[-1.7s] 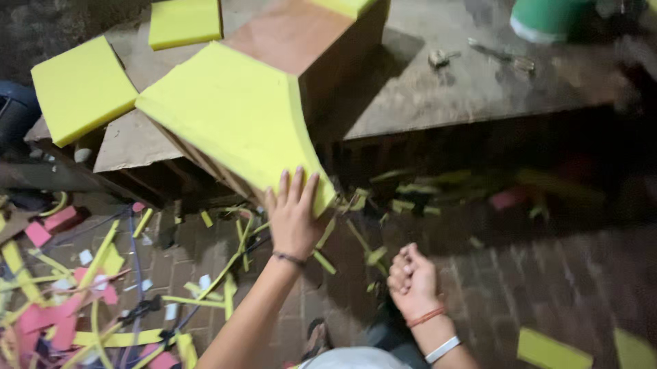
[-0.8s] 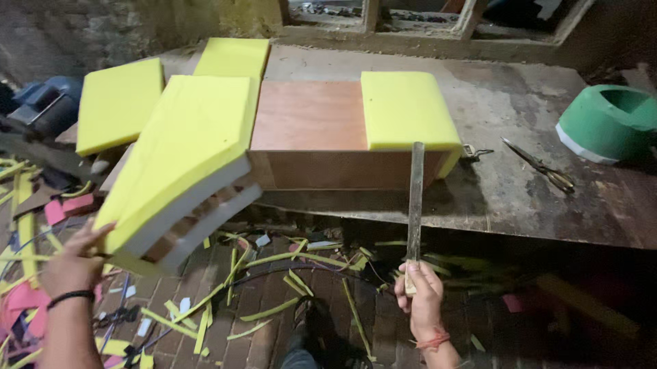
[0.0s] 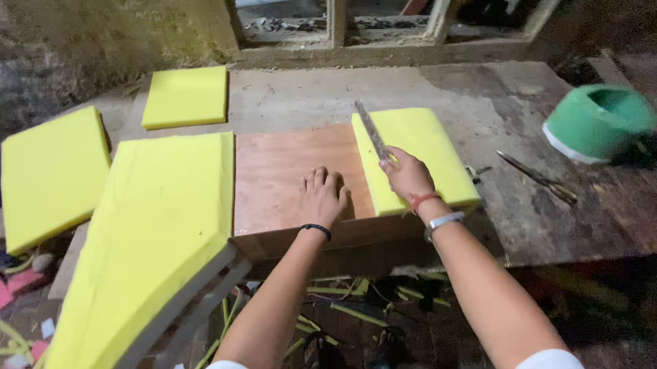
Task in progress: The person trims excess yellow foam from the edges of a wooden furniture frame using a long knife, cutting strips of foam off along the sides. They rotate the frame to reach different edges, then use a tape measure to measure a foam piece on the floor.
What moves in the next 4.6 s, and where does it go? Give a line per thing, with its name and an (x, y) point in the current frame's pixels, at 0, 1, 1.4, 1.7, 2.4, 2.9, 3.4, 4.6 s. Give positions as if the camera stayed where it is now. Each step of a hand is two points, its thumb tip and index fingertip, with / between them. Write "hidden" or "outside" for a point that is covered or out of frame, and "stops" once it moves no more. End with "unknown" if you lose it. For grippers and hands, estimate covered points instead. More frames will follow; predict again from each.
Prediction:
long knife: (374, 135) (374, 160) (385, 198) (382, 242) (477, 247) (496, 264) (489, 249) (491, 259)
thin yellow foam strip: hidden (361, 166) (361, 166) (344, 194) (368, 217) outside (391, 337) (391, 337)
left hand: (345, 191)/(336, 177) (337, 189)/(331, 177) (336, 191)/(332, 179) (336, 188)/(327, 177) (381, 265)/(389, 254) (403, 255)/(426, 230) (411, 222)/(412, 177) (418, 231)/(422, 188)
right hand: (385, 166)/(390, 153) (381, 183)/(383, 168) (390, 218)/(392, 199) (401, 280)/(401, 250) (469, 305)/(467, 297) (486, 311)/(482, 306) (483, 299)/(479, 292) (482, 307)/(476, 300)

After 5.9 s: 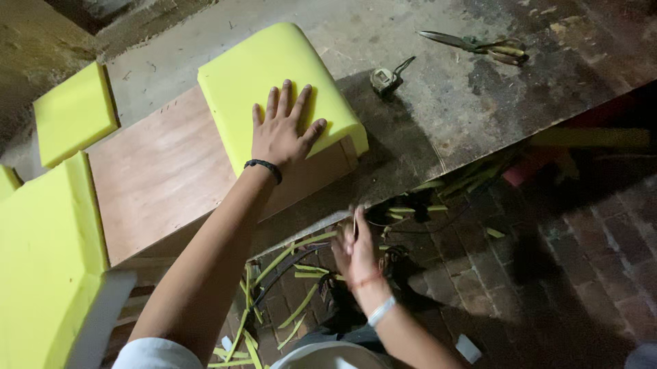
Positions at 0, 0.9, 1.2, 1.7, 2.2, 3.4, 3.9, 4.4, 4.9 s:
long knife: (359, 184) (363, 148) (363, 144) (357, 148) (349, 152) (298, 182) (349, 123) (338, 110) (282, 173)
curled yellow foam strip: hidden (370, 139) (374, 143) (368, 147) (378, 128) (347, 110) (379, 146) (356, 146) (320, 161)
left hand: (324, 123)/(307, 86) (324, 123)/(307, 86) (324, 123)/(307, 86) (323, 123)/(308, 86) (313, 127)/(307, 92) (259, 133)/(261, 107) stops
right hand: (362, 198)/(354, 226) (357, 183)/(343, 184) (355, 183)/(342, 184) (346, 193)/(334, 186) (338, 196)/(325, 200) (272, 220)/(274, 218) (313, 185)/(315, 181) (304, 180)/(304, 178) (258, 225)/(260, 219)

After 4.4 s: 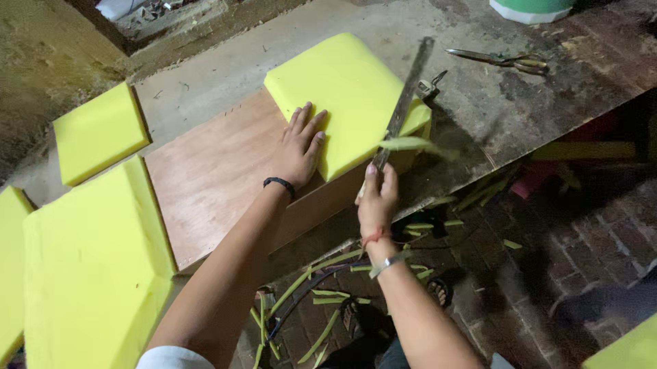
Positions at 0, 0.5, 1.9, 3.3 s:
wooden furniture frame with yellow foam padding: (216, 182) (216, 182) (216, 182) (279, 224)
long knife: (401, 110) (353, 168) (506, 145) (319, 175)
curled yellow foam strip: (416, 145) (393, 154) hidden hidden
left hand: (321, 135)/(322, 113) (321, 132)/(323, 112) (388, 132)/(394, 89) (481, 350)/(490, 308)
right hand: (367, 178)/(364, 177) (331, 220)/(329, 216) (484, 211)/(481, 209) (396, 167)/(367, 157)

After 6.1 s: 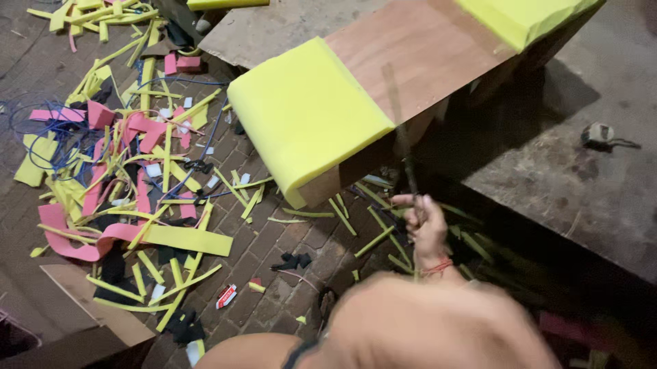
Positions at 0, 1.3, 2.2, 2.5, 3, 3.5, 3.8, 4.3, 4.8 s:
long knife: (401, 138) (377, 158) (359, 139) (335, 177) (327, 141) (288, 103) (288, 148) (279, 160) (292, 178)
long yellow foam strip: hidden (382, 141) (368, 145) (359, 152) (353, 151) (344, 149) (312, 117) (244, 142) (219, 170)
left hand: outside/(527, 366) (361, 138)/(362, 102) (305, 158)/(313, 137) (305, 157)/(312, 135) (285, 195)/(284, 188) (318, 168)/(303, 147) (294, 165)/(283, 166) (261, 187)/(248, 186) (240, 202)/(229, 205)
right hand: (422, 196)/(398, 199) (353, 202)/(340, 208) (329, 209)/(317, 217) (318, 226)/(308, 234) (319, 224)/(312, 232) (320, 215)/(326, 215) (324, 209)/(326, 208) (321, 211)/(325, 208) (327, 219)/(338, 221)

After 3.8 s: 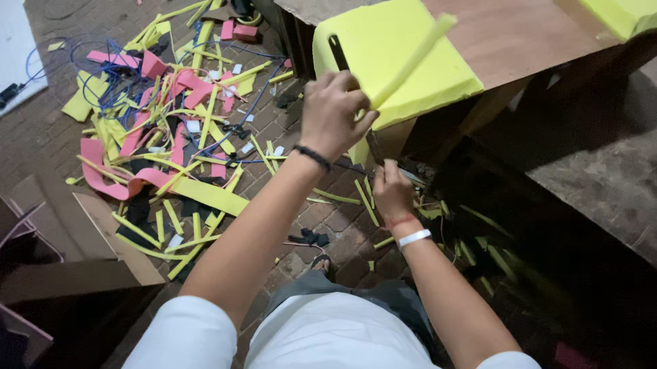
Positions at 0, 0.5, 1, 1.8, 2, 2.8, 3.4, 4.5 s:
wooden furniture frame with yellow foam padding: (524, 39) (524, 39) (524, 39) (524, 39) (524, 39) (523, 42) (574, 72) outside
long knife: (359, 108) (347, 118) (351, 143) (391, 127) (418, 18) (478, 53) (607, 160) outside
long yellow foam strip: (400, 74) (324, 89) (288, 116) (290, 138) hidden hidden hidden hidden
left hand: (376, 115)/(364, 115) (335, 133)/(322, 131) (306, 149)/(293, 151) (258, 157)/(222, 140) (298, 96)/(290, 86) (371, 82)/(380, 97) (371, 137)/(370, 157) (553, 98)/(568, 81)
right hand: (381, 177)/(384, 176) (378, 177)/(383, 175) (378, 190)/(388, 195) (411, 185)/(409, 181) (417, 109)/(409, 113) (451, 114)/(438, 121) (560, 230)/(539, 228) outside

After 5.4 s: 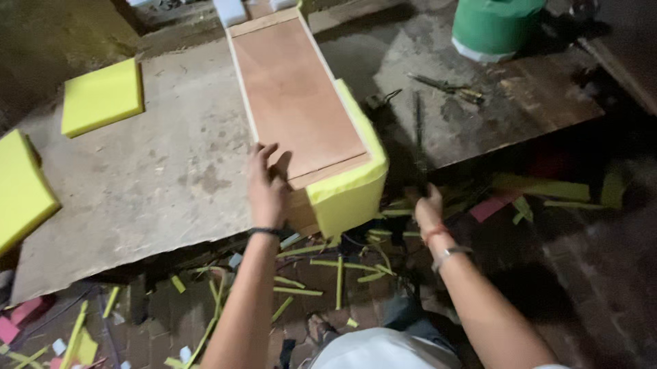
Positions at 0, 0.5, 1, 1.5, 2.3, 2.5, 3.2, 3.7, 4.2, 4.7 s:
wooden furniture frame with yellow foam padding: (296, 92) (284, 75) (274, 75) (274, 73) (274, 95) stops
long knife: (420, 141) (356, 79) (353, 68) (415, 38) (317, 113) (306, 133) (296, 102) (274, 122) (338, 140) (331, 187)
tape measure: (376, 103) (376, 103) (364, 96) (383, 101) (300, 196) (287, 185) (252, 185) (255, 182) stops
left hand: (279, 167)/(276, 149) (246, 184)/(249, 165) (240, 190)/(245, 173) (246, 170)/(246, 156) (311, 207)/(288, 174) (307, 184)/(291, 175) (261, 182)/(259, 180) (264, 178)/(262, 177) (261, 182)/(266, 179) (261, 183)/(269, 179)
right hand: (408, 180)/(414, 166) (368, 104)/(372, 93) (370, 79)/(372, 77) (395, 86)/(383, 96) (308, 182)/(313, 188) (308, 173)/(312, 183) (324, 150)/(337, 153) (310, 160)/(328, 161) (340, 199)/(339, 189) (348, 252)/(351, 230)

